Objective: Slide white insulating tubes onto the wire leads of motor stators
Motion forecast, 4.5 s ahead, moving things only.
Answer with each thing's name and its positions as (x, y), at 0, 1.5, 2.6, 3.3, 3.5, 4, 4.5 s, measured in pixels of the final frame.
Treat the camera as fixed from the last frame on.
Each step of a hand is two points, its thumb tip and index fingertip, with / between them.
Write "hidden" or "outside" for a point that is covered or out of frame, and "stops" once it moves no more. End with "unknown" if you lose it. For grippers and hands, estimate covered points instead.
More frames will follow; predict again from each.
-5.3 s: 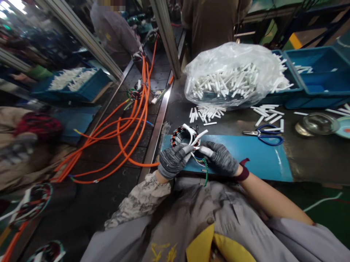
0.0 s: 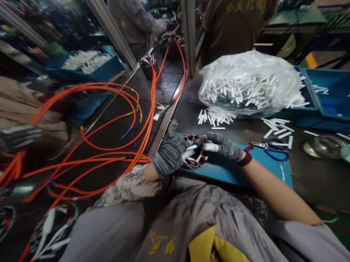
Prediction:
motor stator with orange cable: (194, 151) (194, 153) (197, 154) (189, 141) stops
white insulating tube: hidden hidden hidden hidden (215, 134) (211, 140) (196, 145)
left hand: (193, 150)/(196, 144) (192, 154)/(189, 154) (203, 165)/(203, 142) (193, 155)/(188, 133) (180, 159)/(182, 147) (179, 153)/(185, 142) (179, 153)/(187, 143)

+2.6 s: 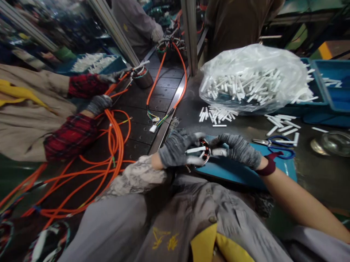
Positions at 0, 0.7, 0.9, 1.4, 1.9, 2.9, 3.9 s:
motor stator with orange cable: (197, 151) (189, 139) stops
white insulating tube: hidden hidden (216, 131) (211, 138) (197, 142) (204, 138) (203, 138)
white insulating tube: hidden hidden hidden hidden hidden (224, 127) (210, 150)
left hand: (203, 162)/(203, 139) (194, 153)/(189, 131) (181, 156)/(182, 145) (179, 150)/(186, 140) (179, 151)/(187, 141) (185, 153)/(191, 147) (184, 153)/(191, 146)
right hand: (212, 154)/(210, 147) (222, 127)/(223, 127) (219, 134)/(217, 130) (217, 136)/(211, 134) (198, 141)/(199, 142) (222, 128)/(220, 123) (213, 153)/(206, 148)

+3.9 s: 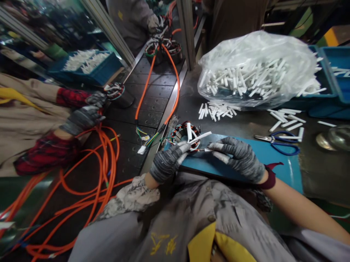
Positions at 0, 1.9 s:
motor stator with orange cable: (186, 138) (130, 155)
white insulating tube: (203, 136) (131, 139)
white insulating tube: (210, 150) (135, 145)
left hand: (183, 153)/(190, 146) (138, 154)/(126, 153)
right hand: (214, 153)/(206, 148) (220, 159)/(215, 155)

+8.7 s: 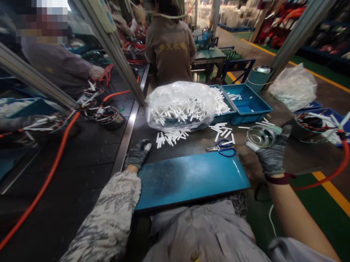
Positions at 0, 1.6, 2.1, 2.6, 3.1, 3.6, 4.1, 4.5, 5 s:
motor stator with orange cable: (110, 117) (100, 145) (143, 174) (151, 179) (158, 185) (161, 183) (164, 181) (164, 181) (169, 179)
left hand: (149, 145)/(149, 141) (105, 131)/(99, 130) (152, 177)/(154, 161) (131, 149)/(136, 149) (145, 186)/(143, 167) (149, 188)/(149, 177) (157, 184)/(159, 179) (160, 182)/(163, 178) (177, 173)/(172, 170)

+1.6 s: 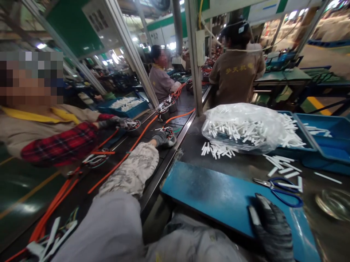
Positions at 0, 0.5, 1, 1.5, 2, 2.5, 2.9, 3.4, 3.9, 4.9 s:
motor stator with orange cable: (167, 136) (189, 169) (193, 177) (200, 184) (203, 184) (204, 185) (203, 184) (208, 185) (204, 181) (197, 175)
left hand: (173, 128)/(170, 126) (195, 175)/(199, 163) (186, 146)/(188, 147) (189, 180)/(191, 164) (193, 183)/(193, 174) (197, 184)/(198, 181) (199, 184)/(201, 182) (216, 185)/(211, 179) (203, 196)/(204, 174) (189, 193)/(195, 181)
right hand: (252, 209)/(256, 196) (201, 192)/(200, 179) (190, 191)/(189, 181) (206, 177)/(201, 174) (210, 185)/(203, 176) (200, 183)/(201, 181) (202, 183)/(198, 179) (217, 183)/(216, 179) (227, 156)/(223, 154) (215, 175)/(210, 170)

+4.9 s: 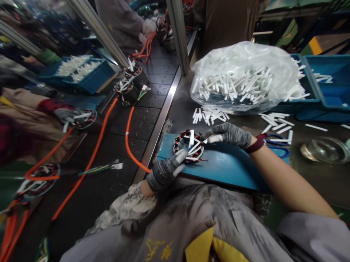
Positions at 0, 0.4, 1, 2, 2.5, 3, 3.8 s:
white insulating tube: (207, 140) (207, 147) (224, 147) (210, 148) stops
white insulating tube: hidden hidden hidden hidden (218, 117) (223, 121) (210, 162)
left hand: (182, 164)/(187, 152) (185, 161)/(191, 148) (188, 160)/(193, 147) (189, 158)/(194, 147) (190, 159)/(195, 146) (189, 159)/(192, 153) (191, 160)/(195, 154)
right hand: (209, 144)/(202, 139) (201, 148)/(202, 145) (222, 148)/(219, 147) (205, 147)/(206, 153) (213, 122)/(215, 126) (224, 127)/(223, 119) (204, 163)/(199, 159)

